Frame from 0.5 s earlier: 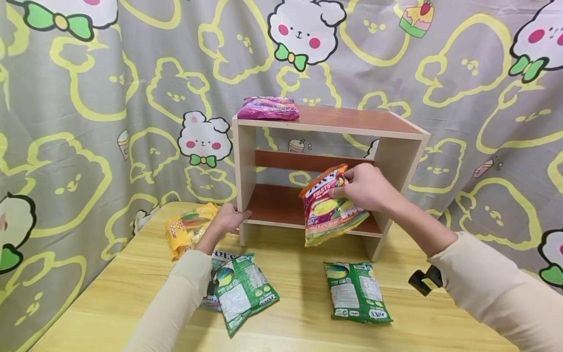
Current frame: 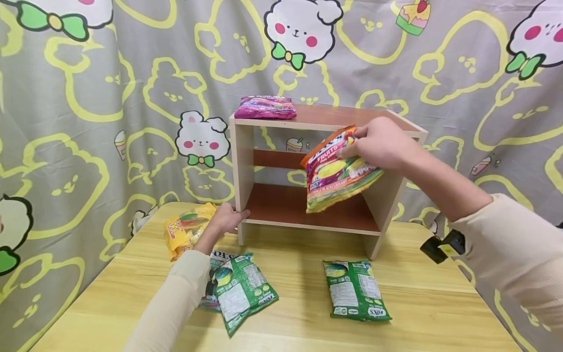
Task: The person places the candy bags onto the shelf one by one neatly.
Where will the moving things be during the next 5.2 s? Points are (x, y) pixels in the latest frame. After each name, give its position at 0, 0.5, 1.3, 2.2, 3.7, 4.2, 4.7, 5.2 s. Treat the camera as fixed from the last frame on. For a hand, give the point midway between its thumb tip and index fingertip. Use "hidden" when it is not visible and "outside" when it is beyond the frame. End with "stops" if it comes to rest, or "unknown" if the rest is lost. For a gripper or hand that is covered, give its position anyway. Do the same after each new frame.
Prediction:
orange Fox's fruit candy bag: (338, 170) (348, 118) (355, 112) (342, 110) (331, 108) (334, 107) (331, 107) (324, 107)
right hand: (342, 151) (361, 97) (378, 94) (366, 99) (344, 99) (324, 127) (330, 129) (321, 128)

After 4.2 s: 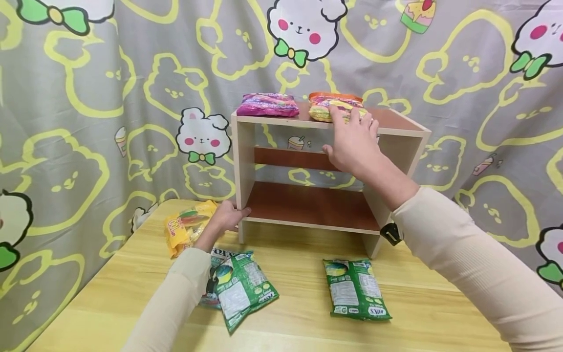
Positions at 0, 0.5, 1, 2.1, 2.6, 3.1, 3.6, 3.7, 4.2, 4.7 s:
orange Fox's fruit candy bag: (338, 106) (335, 105) (327, 105) stops
right hand: (327, 126) (333, 128) (324, 126) (323, 125) (324, 124) (331, 120) (363, 114) (364, 116) (352, 178) (354, 226)

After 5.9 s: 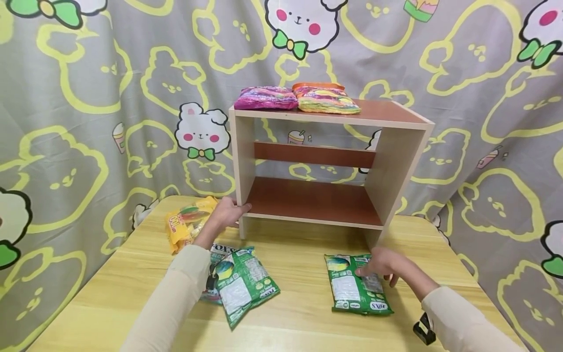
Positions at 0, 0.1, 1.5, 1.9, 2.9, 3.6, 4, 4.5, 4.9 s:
green Fox's candy bag: (356, 284) (356, 284) (355, 282) (354, 279) (353, 263) (345, 242) (338, 243) (333, 253) (330, 256)
right hand: (366, 269) (366, 271) (363, 272) (364, 266) (359, 250) (359, 239) (351, 248) (338, 256) (334, 263)

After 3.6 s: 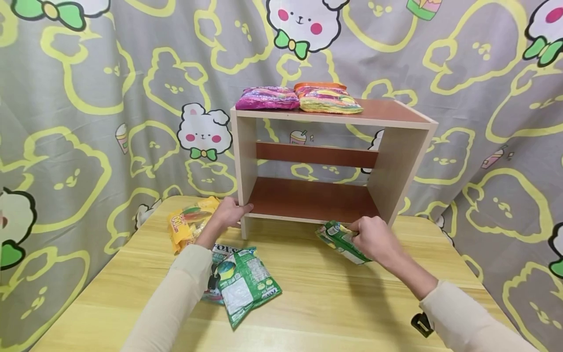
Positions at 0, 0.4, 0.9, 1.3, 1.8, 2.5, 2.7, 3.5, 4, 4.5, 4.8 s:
green Fox's candy bag: (347, 242) (339, 244) (335, 253) (332, 257) (335, 268) (336, 269) (337, 269) (331, 272) (338, 273) stops
right hand: (361, 240) (353, 248) (340, 257) (336, 264) (340, 284) (340, 264) (338, 266) (335, 277) (342, 269) (346, 267) (349, 259)

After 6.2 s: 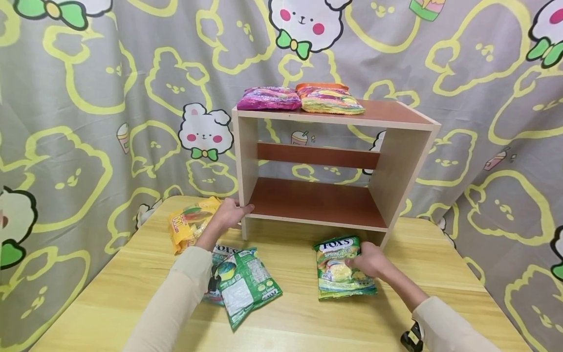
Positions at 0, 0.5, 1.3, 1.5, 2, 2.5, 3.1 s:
green Fox's candy bag: (344, 268) (344, 267) (343, 267) (342, 267) (342, 262) (350, 247) (370, 210)
right hand: (354, 263) (354, 262) (351, 261) (347, 261) (351, 257) (358, 241) (381, 203)

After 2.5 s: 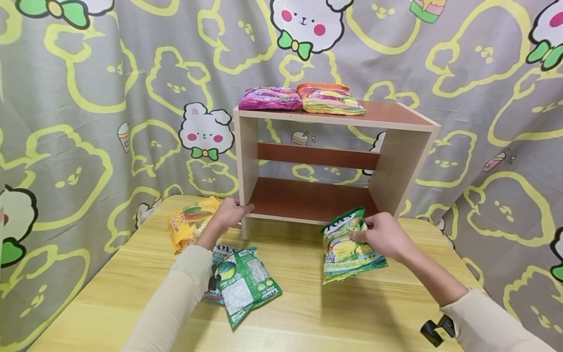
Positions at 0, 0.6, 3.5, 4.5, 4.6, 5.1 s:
green Fox's candy bag: (350, 247) (370, 210) (414, 110) (404, 108) (403, 108) (399, 107)
right hand: (358, 241) (381, 203) (438, 116) unknown

